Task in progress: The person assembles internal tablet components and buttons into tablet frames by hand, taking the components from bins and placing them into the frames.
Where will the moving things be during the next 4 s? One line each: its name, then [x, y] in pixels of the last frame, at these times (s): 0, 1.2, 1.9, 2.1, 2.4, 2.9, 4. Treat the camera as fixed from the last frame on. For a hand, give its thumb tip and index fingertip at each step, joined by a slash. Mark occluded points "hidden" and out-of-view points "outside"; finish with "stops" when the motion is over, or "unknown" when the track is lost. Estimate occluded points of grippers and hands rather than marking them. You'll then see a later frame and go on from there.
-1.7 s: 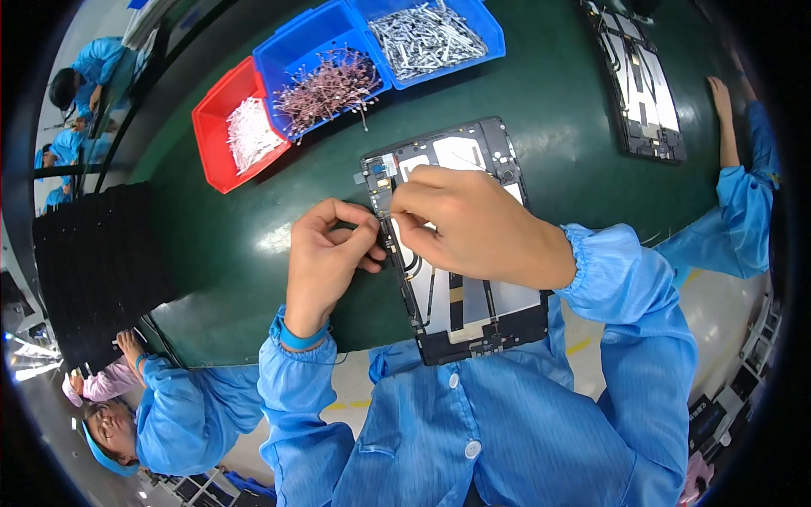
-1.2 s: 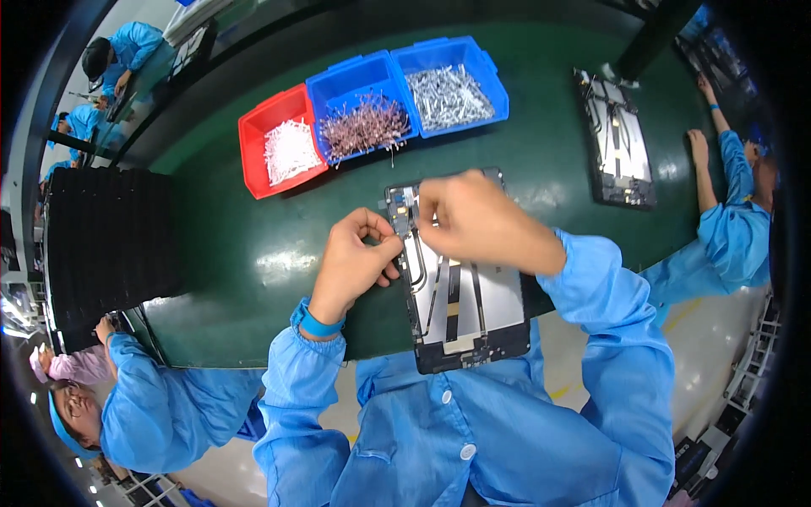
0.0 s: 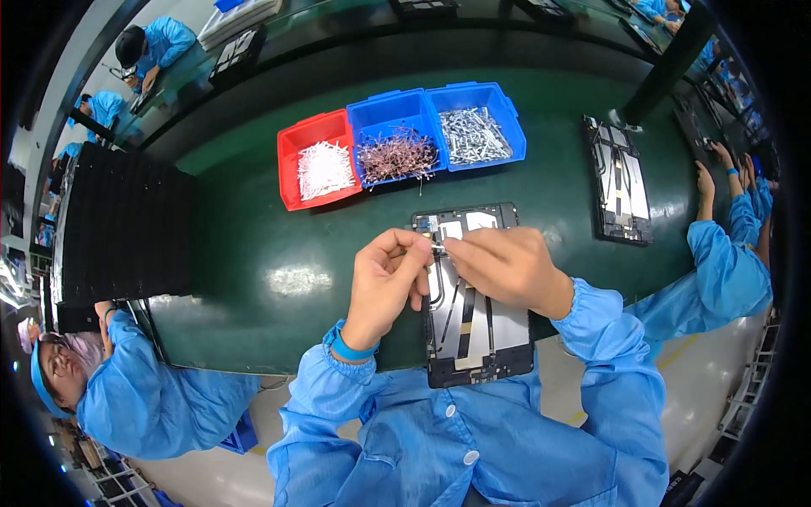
open black tablet frame: [474, 298] [474, 298] [474, 298] [472, 294] [468, 310] [384, 247] [388, 248]
silver button strip: [437, 247] [452, 253] [482, 249] [484, 256] [493, 258] [477, 312] [465, 327]
left hand: [425, 242]/[428, 247] [444, 247]/[439, 251] [370, 242]/[361, 234] [429, 301]/[412, 281] [454, 296]/[457, 288] [420, 283]/[414, 277] [421, 291]/[411, 283]
right hand: [459, 261]/[454, 241] [466, 263]/[466, 257] [487, 255]/[489, 256] [490, 263]/[493, 262] [501, 258]/[502, 257] [489, 308]/[493, 305] [471, 326]/[490, 322]

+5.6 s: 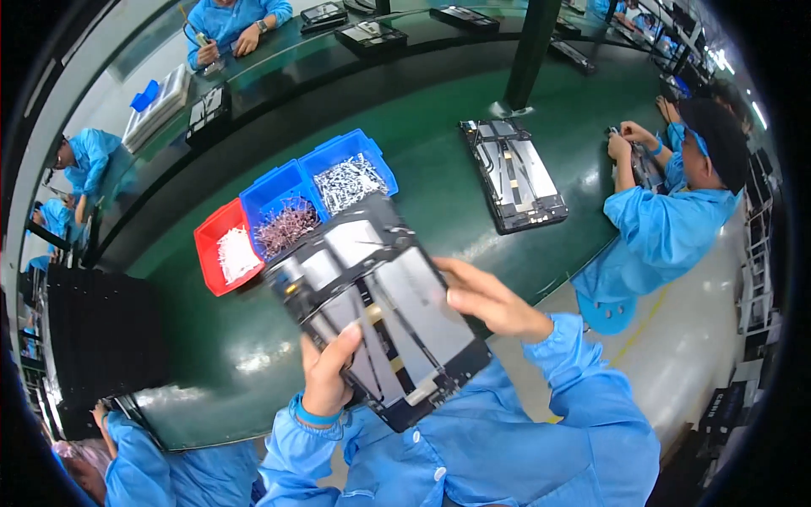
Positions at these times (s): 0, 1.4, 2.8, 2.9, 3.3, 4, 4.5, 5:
open black tablet frame: [378, 311] [551, 187] [458, 179] stops
open black tablet frame: [513, 174] [461, 183] [382, 314] [382, 314] [382, 314] [386, 317] [382, 344] [387, 344]
thin pinkish flex cable: hidden hidden hidden hidden hidden [275, 230] [270, 233] [291, 268]
left hand: [352, 331]/[346, 302] [482, 251]/[456, 201] [289, 242]/[284, 229] [291, 240]/[287, 227] [301, 235]/[300, 226] [280, 230]/[274, 229] [275, 235]/[270, 234] [279, 278]/[279, 274]
right hand: [446, 291]/[427, 256] [544, 247]/[578, 183] [436, 298]/[451, 264] [432, 277]/[443, 252] [408, 242]/[412, 236] [385, 259]/[392, 227] [374, 282]/[375, 262] [380, 290]/[377, 269]

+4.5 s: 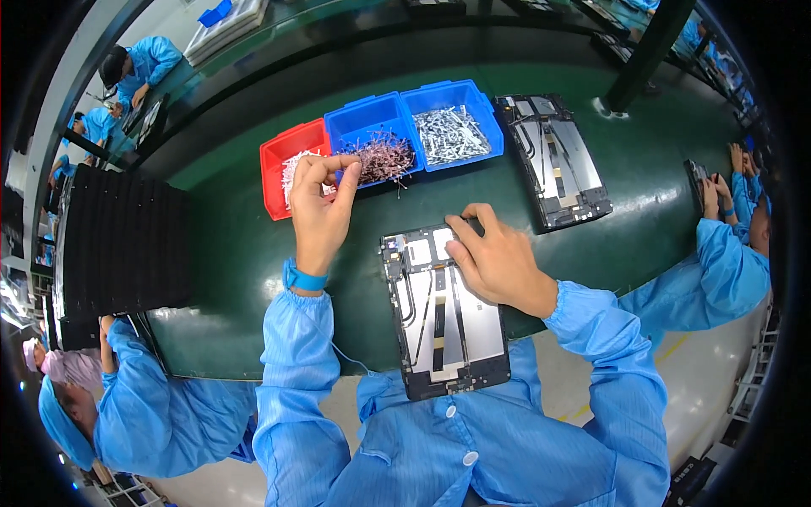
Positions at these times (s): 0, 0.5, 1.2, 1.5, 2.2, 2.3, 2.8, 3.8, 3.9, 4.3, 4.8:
thin pinkish flex cable: [352, 165] [370, 208] [399, 302] [399, 305] [401, 303] [403, 293] [393, 292] [391, 293] [393, 293] hidden hidden
left hand: [358, 168]/[351, 165] [354, 216]/[353, 212] [394, 305]/[390, 299] [395, 308]/[390, 302] [392, 309]/[388, 295] [390, 307]/[380, 284] [385, 293]/[381, 295] [384, 295]/[382, 297] [384, 296]/[383, 297] [387, 296]/[383, 296] [391, 294]/[384, 289]
right hand: [455, 244]/[458, 222] [458, 253]/[459, 231] [414, 312]/[407, 298] [419, 311]/[412, 301] [415, 310]/[413, 303] [414, 301]/[413, 296] [409, 300]/[411, 292] [408, 299]/[418, 295] [409, 299]/[413, 293] [420, 296]/[422, 292] [431, 221]/[435, 216]

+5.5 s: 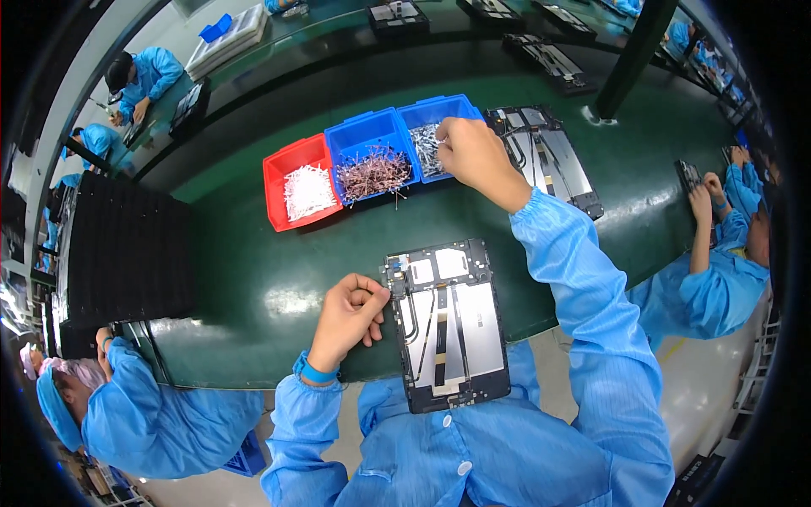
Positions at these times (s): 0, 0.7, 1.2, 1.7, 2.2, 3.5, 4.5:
open black tablet frame: [447, 326] [447, 326] [447, 326] [447, 326] [442, 330] [356, 250] [365, 252]
silver button strip: hidden [406, 257] [409, 271] [427, 270] [446, 295] [386, 317] [393, 315]
left hand: [387, 290]/[380, 294] [389, 261]/[390, 261] [398, 275]/[397, 268] [298, 199]/[299, 201] [405, 335]/[384, 305] [383, 295]/[348, 259] [387, 291]/[344, 258]
right hand: [450, 146]/[451, 139] [417, 270]/[410, 252] [420, 274]/[419, 271] [433, 278]/[434, 273] [453, 294]/[457, 296] [393, 316]/[400, 311] [398, 308]/[402, 300]

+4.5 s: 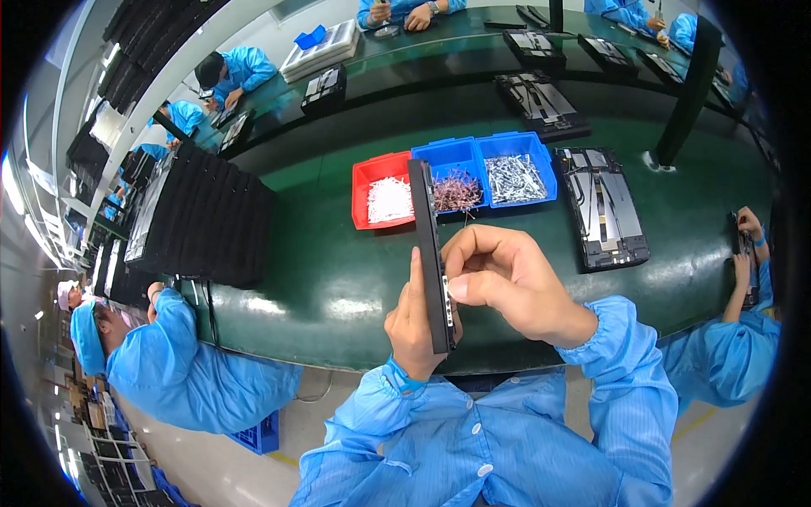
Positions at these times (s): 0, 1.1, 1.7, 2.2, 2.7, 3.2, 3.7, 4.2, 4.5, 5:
open black tablet frame: [432, 256] [413, 266] [466, 266] [468, 269] [465, 270] [432, 261] [614, 189] [606, 203] [586, 196] [586, 196]
open black tablet frame: [541, 104] [541, 104] [541, 104] [541, 104] [541, 104] [541, 104] [541, 104] [541, 104] [541, 104] [425, 111]
silver button strip: [447, 299] hidden [483, 316] [481, 320] [479, 320] hidden hidden hidden hidden hidden
left hand: [445, 294]/[414, 256] [417, 304]/[421, 305] [477, 310]/[446, 262] [474, 306]/[447, 259] [469, 305]/[443, 261] [444, 305]/[435, 286] [500, 295]/[480, 264] [483, 298]/[474, 274] [483, 297]/[477, 276] [492, 280]/[487, 280]
right hand: [453, 293]/[457, 288] [516, 264]/[515, 222] [490, 310]/[484, 279] [486, 306]/[485, 286] [479, 336]/[483, 293] [543, 274]/[547, 214] [652, 203]/[647, 192] [643, 204]/[640, 195] [623, 163]/[629, 146] [453, 116]/[470, 113]

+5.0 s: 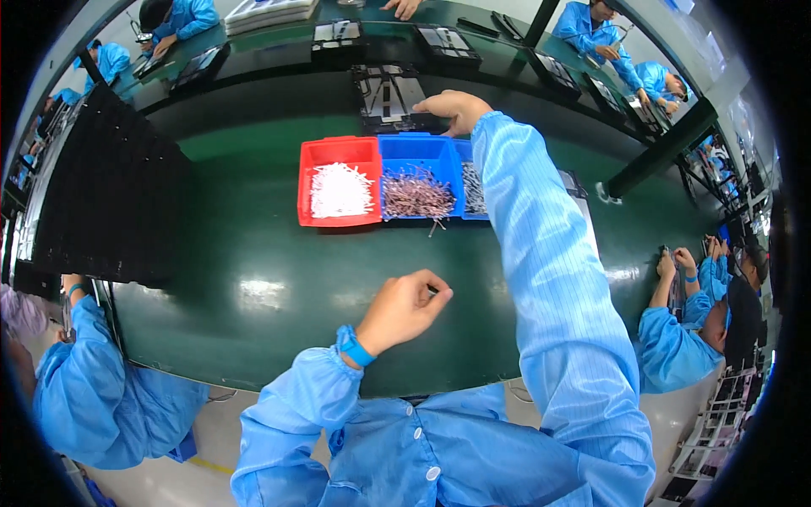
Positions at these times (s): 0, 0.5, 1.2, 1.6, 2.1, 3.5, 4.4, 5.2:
open black tablet frame: [395, 98] [379, 87] [492, 331] [468, 337] stops
thin pinkish flex cable: hidden hidden [384, 289] [384, 289] [414, 305] [447, 305] [440, 299] [440, 300]
left hand: [447, 293]/[439, 291] [414, 253]/[407, 247] [378, 307]/[364, 306] [367, 281]/[364, 269] [396, 301]/[389, 297] [434, 337]/[418, 300] [426, 300]/[419, 302] [425, 300]/[419, 302]
right hand: [412, 107]/[427, 107] [415, 70]/[425, 81] [565, 363]/[552, 348] [530, 366]/[535, 359] [504, 302]/[507, 291] [454, 315]/[457, 309] [450, 310]/[456, 304] [453, 307]/[456, 306]

